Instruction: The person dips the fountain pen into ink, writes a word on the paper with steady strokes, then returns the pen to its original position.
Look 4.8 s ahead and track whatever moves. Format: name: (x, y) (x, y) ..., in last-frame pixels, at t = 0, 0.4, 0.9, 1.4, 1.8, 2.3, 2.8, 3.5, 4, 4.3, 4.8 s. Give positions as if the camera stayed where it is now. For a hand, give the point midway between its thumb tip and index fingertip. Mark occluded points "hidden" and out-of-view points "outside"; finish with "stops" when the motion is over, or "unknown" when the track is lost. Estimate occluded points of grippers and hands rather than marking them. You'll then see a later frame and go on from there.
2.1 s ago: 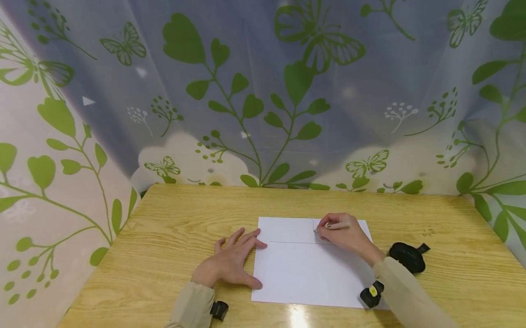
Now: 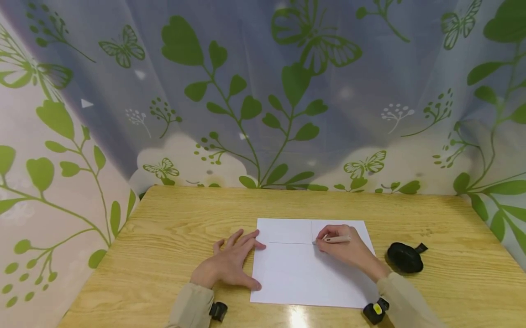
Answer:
white pen: (332, 240) (332, 243) (332, 247) (332, 247) (332, 245) (332, 244) (331, 246) (330, 250) (329, 252) (328, 254) (326, 262)
right hand: (314, 239) (314, 242) (314, 245) (313, 245) (315, 241) (314, 239) (313, 242) (311, 246) (310, 250) (309, 252) (307, 260)

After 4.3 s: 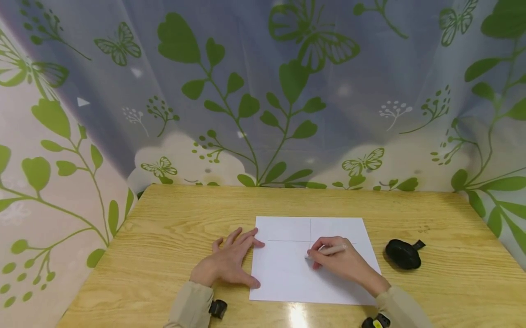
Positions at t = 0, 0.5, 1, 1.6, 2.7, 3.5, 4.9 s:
white pen: (326, 251) (324, 259) (323, 263) (318, 269) (317, 265) (332, 240) (331, 240)
right hand: (307, 250) (306, 257) (303, 262) (298, 268) (296, 262) (314, 236) (313, 239)

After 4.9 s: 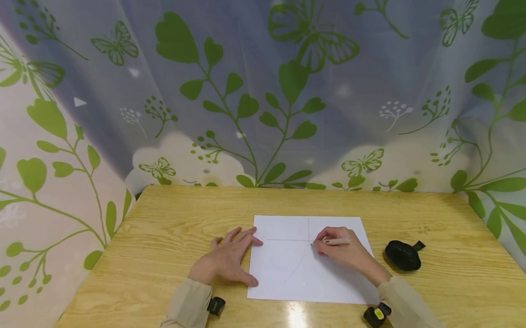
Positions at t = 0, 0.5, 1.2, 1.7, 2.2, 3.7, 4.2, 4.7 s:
white pen: (330, 241) (333, 246) (338, 251) (342, 256) (346, 260) (360, 274) (363, 275) (366, 276)
right hand: (313, 240) (315, 245) (319, 249) (322, 253) (325, 257) (335, 270) (339, 272) (341, 273)

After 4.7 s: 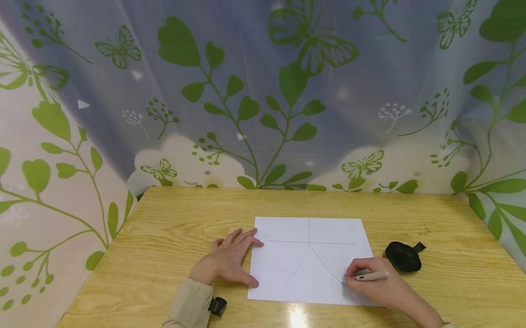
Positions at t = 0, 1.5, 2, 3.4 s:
white pen: (367, 277) (417, 249) (427, 251) (434, 269)
right hand: (341, 274) (393, 234) (419, 230) (418, 249)

